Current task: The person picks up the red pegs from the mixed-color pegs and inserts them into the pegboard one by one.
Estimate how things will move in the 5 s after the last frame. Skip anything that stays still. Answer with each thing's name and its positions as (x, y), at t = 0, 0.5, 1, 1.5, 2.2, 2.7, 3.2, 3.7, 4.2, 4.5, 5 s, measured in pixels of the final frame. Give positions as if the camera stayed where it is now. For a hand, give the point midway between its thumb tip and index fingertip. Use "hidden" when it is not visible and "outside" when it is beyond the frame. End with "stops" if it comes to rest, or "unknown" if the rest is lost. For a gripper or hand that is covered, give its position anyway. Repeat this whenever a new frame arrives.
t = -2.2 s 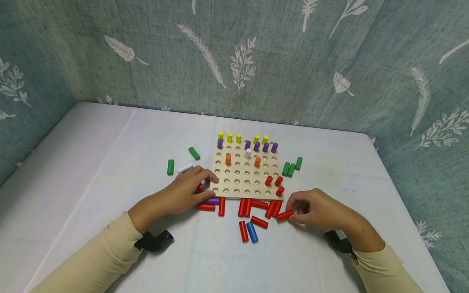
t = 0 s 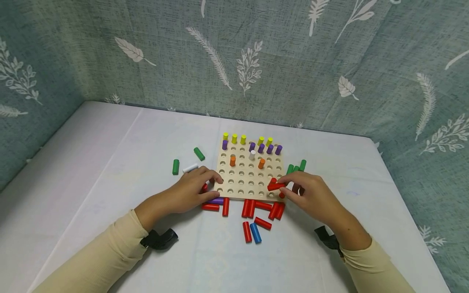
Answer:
right hand: (272, 188) (271, 189) (271, 190) (270, 191) (268, 194) (266, 194) (268, 191) (276, 190) (276, 201) (274, 208) (275, 209)

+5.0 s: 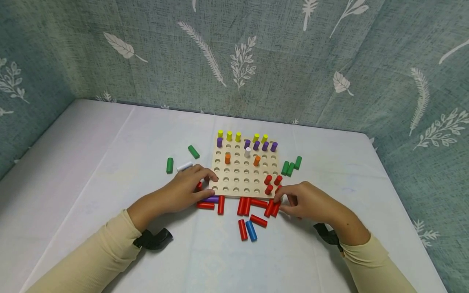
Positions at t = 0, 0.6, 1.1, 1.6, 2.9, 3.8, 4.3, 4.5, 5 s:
red wooden peg: (276, 209) (276, 208) (276, 209) (276, 210) (275, 203) (277, 185) (271, 183) (269, 182) (264, 174)
right hand: (270, 207) (269, 208) (269, 209) (270, 211) (270, 206) (271, 188) (266, 186) (263, 185) (257, 177)

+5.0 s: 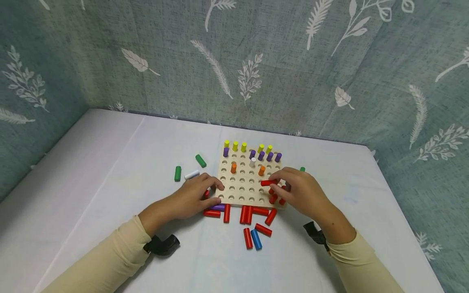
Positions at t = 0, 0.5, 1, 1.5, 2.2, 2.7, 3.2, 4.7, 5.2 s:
right hand: (263, 185) (260, 183) (261, 188) (260, 188) (259, 188) (258, 186) (258, 188) (261, 189) (264, 199)

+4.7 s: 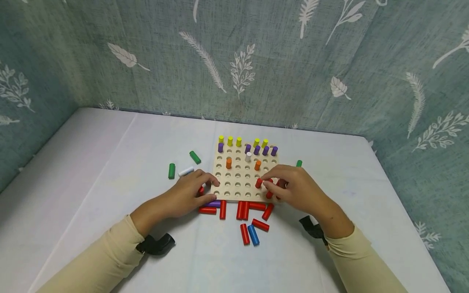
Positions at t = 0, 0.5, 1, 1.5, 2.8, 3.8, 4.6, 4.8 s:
red wooden peg: (267, 212) (267, 212) (267, 212) (267, 212) (268, 213) (267, 207) (266, 191) (268, 188)
right hand: (256, 185) (260, 194) (261, 202) (261, 204) (261, 214) (260, 210) (259, 195) (260, 193)

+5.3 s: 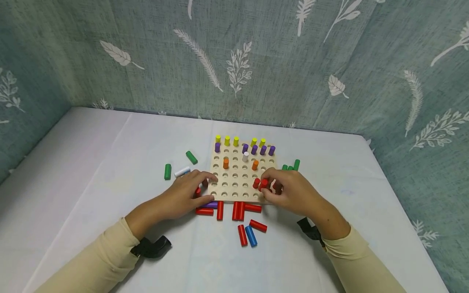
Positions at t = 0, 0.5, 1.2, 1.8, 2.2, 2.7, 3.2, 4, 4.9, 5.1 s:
red wooden peg: (264, 184) (261, 185) (259, 190) stops
right hand: (256, 188) (253, 190) (252, 193) (252, 196) (252, 197) (252, 196) (251, 195) (251, 194) (248, 219) (247, 222)

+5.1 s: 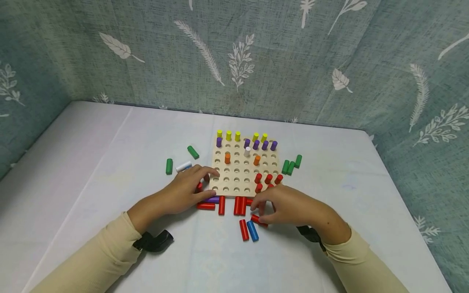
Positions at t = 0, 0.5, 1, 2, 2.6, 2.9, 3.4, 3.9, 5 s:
red wooden peg: (259, 221) (259, 221) (258, 220) (257, 215) (253, 202) (252, 198) (253, 190) (255, 186) (253, 179)
right hand: (248, 218) (247, 220) (246, 221) (244, 217) (243, 205) (242, 200) (243, 192) (244, 189) (246, 179)

